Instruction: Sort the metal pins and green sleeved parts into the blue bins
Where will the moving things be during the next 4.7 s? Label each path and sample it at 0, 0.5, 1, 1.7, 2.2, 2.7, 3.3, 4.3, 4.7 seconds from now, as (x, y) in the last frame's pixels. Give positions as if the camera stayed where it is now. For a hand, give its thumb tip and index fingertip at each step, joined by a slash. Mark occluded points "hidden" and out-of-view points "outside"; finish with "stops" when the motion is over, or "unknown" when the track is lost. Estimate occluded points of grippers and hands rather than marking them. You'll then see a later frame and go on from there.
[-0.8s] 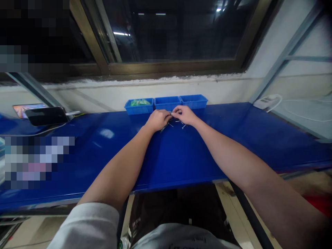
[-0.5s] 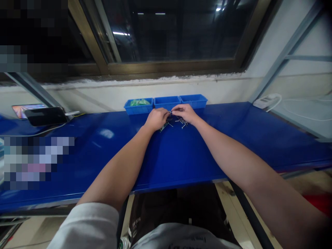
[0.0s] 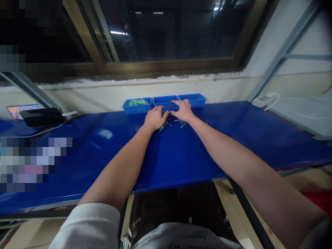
small silver metal pin: hidden hidden hidden hidden (170, 111) (171, 105) (174, 102) hidden hidden
left hand: (167, 112)/(164, 108) (168, 114)/(165, 111) (167, 115)/(165, 113) (168, 119)/(166, 117) (170, 116)/(170, 110) (167, 112)/(168, 113) (166, 111)/(164, 107) (166, 115)/(164, 111) (166, 115)/(164, 112)
right hand: (171, 111)/(170, 101) (169, 113)/(172, 101) (172, 116)/(177, 110) (169, 116)/(176, 120) (170, 109)/(172, 113) (168, 103)/(173, 109) (175, 101)/(175, 103) (174, 112)/(179, 107) (169, 118)/(173, 120)

